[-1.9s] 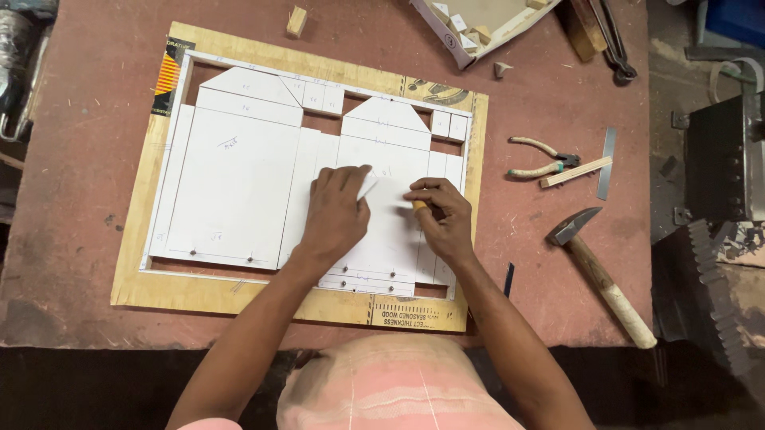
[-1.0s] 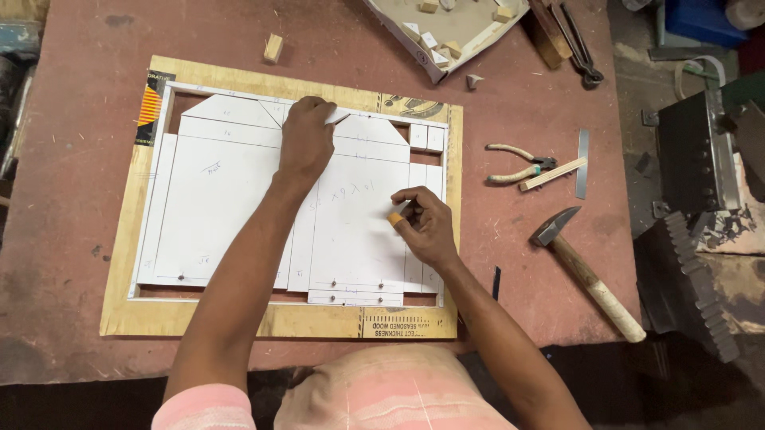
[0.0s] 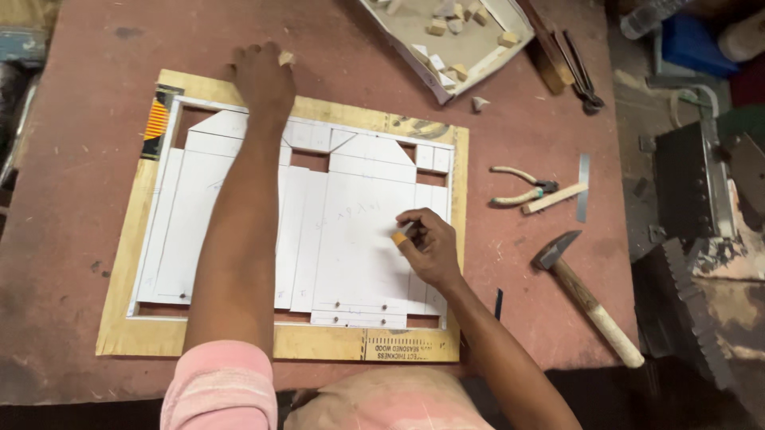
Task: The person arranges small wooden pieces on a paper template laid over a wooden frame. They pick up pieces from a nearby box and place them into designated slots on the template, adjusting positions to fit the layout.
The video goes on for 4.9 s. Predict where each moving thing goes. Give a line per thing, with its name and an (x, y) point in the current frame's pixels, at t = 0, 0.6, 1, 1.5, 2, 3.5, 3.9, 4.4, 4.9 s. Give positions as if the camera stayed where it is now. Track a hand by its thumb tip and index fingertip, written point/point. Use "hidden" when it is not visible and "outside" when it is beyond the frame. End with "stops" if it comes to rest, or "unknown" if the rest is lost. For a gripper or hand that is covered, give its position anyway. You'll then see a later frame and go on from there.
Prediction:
white-topped rectangular wooden block: (285, 59) (262, 162) (195, 144) (187, 101) (187, 102) (182, 114) stops
white-topped angled wooden piece: hidden hidden hidden hidden hidden (420, 136) (365, 216) (385, 220) (301, 169)
left hand: (288, 61)/(276, 36) (288, 172)/(266, 138) (208, 146)/(190, 129) (188, 111)/(176, 106) (176, 107)/(176, 110) (299, 173)/(277, 143) (292, 158)/(282, 138) (378, 230)/(373, 208) (335, 228)/(336, 211)
right hand: (398, 235)/(400, 220) (391, 237)/(394, 223) (392, 240)/(395, 226) (395, 239)/(396, 223) (393, 241)/(396, 227) (437, 138)/(428, 132) (390, 217)/(383, 206) (400, 215)/(394, 207) (400, 219)/(397, 214)

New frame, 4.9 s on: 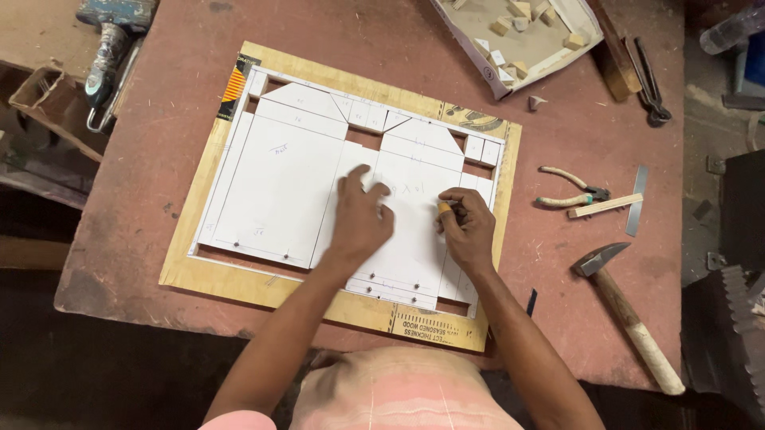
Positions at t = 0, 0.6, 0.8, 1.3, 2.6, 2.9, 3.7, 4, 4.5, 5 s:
white-topped angled wooden piece: (355, 145) (270, 77) (277, 82) stops
white-topped angled wooden piece: hidden hidden hidden hidden (420, 222) (439, 234) (431, 238) stops
left hand: (380, 206)/(383, 190) (268, 90)/(264, 75) (265, 89)/(268, 76) (305, 103)/(272, 78) (298, 115)/(292, 99) (354, 152)/(356, 137) (358, 152)/(358, 146) (360, 152)/(361, 143) (363, 150)/(364, 145) (360, 152)/(363, 134)
right hand: (444, 205)/(442, 200) (442, 209)/(443, 200) (443, 211)/(443, 200) (430, 210)/(432, 199) (436, 232)/(422, 210) (455, 243)/(444, 229) (344, 280)/(340, 260) (341, 276)/(342, 259) (339, 271)/(346, 253) (433, 262)/(446, 240)

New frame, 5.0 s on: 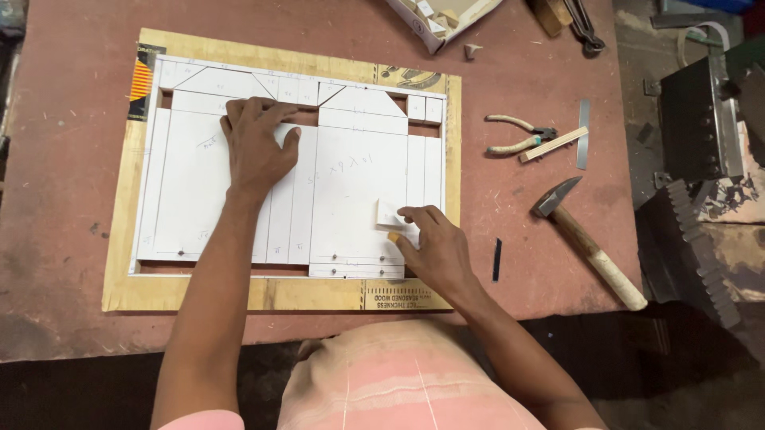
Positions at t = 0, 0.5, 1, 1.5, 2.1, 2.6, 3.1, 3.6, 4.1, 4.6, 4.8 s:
white-topped angled wooden piece: (390, 214) (383, 219) (406, 124) (395, 104) stops
shallow cardboard tray of wooden pieces: (442, 10) (442, 10) (442, 10) (442, 10) (442, 10) (442, 10) outside outside (567, 139) (521, 170) (521, 170)
small triangular wooden block: (472, 51) (472, 51) (472, 51) (472, 51) (472, 51) (472, 51) (472, 51) (474, 108) (475, 172) (453, 275) hidden
left hand: (295, 135)/(294, 115) (294, 133)/(289, 109) (297, 136)/(292, 113) (303, 139)/(291, 114) (310, 139)/(292, 115) (306, 133)/(288, 106) (311, 126)/(304, 111) (478, 76)/(478, 70) (471, 160)/(479, 166) (471, 283)/(464, 278) (481, 304)/(484, 282)
right hand: (391, 239)/(401, 213) (385, 235)/(385, 202) (397, 137)/(402, 119) (401, 115)/(399, 96) (386, 137)/(397, 104) (499, 29)/(508, 11) outside/(509, 11) (613, 85)/(602, 95) (575, 231)/(564, 235) (616, 274)/(604, 282) (614, 189)/(620, 172)

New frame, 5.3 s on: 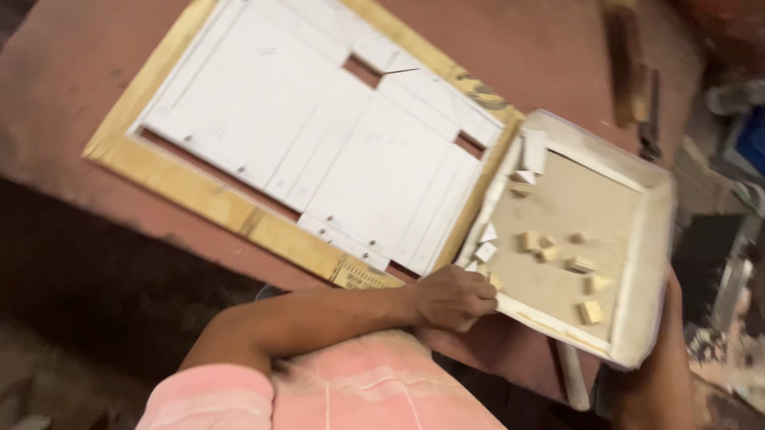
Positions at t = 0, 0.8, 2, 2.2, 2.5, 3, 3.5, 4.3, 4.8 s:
small triangular wooden block: hidden hidden hidden hidden hidden hidden hidden (359, 281) (420, 289)
long white-topped wooden strip with two holes: hidden (529, 244) (232, 178) (234, 179) (235, 180) (236, 181) (243, 186) (209, 198) (209, 198)
left hand: (478, 312)/(476, 311) (468, 287)/(457, 225) (193, 176)/(179, 153) (191, 174)/(177, 153) (190, 172)/(174, 148) (200, 178)/(197, 160) (219, 176)/(193, 149) (370, 294)/(370, 242) (419, 302)/(421, 262)
right hand: (617, 243)/(613, 225) (542, 288)/(543, 265) (283, 210)/(273, 193) (283, 211)/(275, 194) (288, 209)/(278, 195) (289, 226)/(272, 194) (390, 267)/(395, 259) (543, 313)/(562, 287) (516, 279)/(525, 255)

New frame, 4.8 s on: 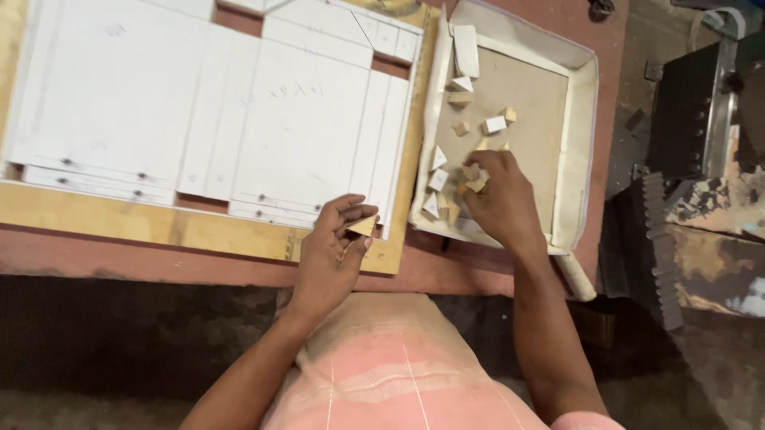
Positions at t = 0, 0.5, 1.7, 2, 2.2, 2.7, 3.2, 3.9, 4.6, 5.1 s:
small triangular wooden block: (363, 226) hidden hidden hidden hidden hidden hidden (290, 227) (290, 227) hidden
small white-topped wooden block: (476, 179) (453, 200) (383, 229) (386, 228) (385, 229) (388, 230) (398, 221) stops
small white-topped wooden block: hidden (348, 217) (324, 216) (329, 222) (333, 225) (348, 213) (374, 221) (374, 222) (380, 217) (380, 217)
left hand: (368, 238)/(360, 198) (327, 221)/(323, 212) (317, 223)/(319, 201) (331, 234)/(330, 207) (337, 238)/(334, 213) (353, 233)/(345, 213) (350, 235)/(367, 214) (357, 247)/(374, 222) (401, 181)/(406, 164) (409, 103)/(419, 76)
right hand: (469, 188)/(472, 161) (452, 190)/(456, 176) (399, 240)/(388, 222) (408, 248)/(385, 225) (406, 246)/(386, 226) (389, 256)/(388, 229) (404, 252)/(406, 236) (414, 247)/(418, 233) (409, 252)/(413, 242) (458, 226)/(464, 212)

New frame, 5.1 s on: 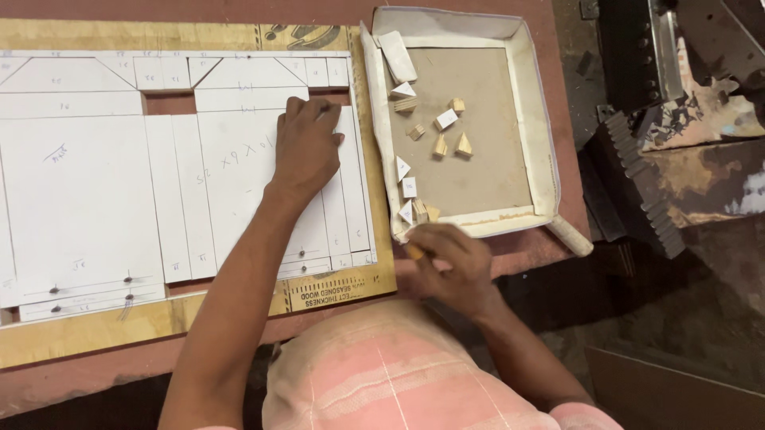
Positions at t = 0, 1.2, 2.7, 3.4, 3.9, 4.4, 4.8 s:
small triangular wooden block: hidden (231, 311) hidden (174, 317) hidden hidden hidden
small white-topped wooden block: (446, 119) (268, 233) (205, 278) (201, 286) (174, 292) hidden hidden
small white-topped wooden block: (409, 186) (409, 186) (409, 186) (409, 183) (313, 232) (201, 289) (191, 280)
left hand: (339, 140)/(339, 112) (243, 316)/(241, 291) (195, 297)/(198, 273) (195, 333)/(199, 292) (86, 326)/(89, 309) (156, 311)/(164, 293) (147, 318)/(141, 291)
right hand: (413, 248)/(412, 234) (268, 252)/(260, 232) (223, 293)/(207, 278) (374, 195)/(374, 169) (338, 224)/(323, 198) (186, 312)/(159, 291) (186, 298)/(173, 281)

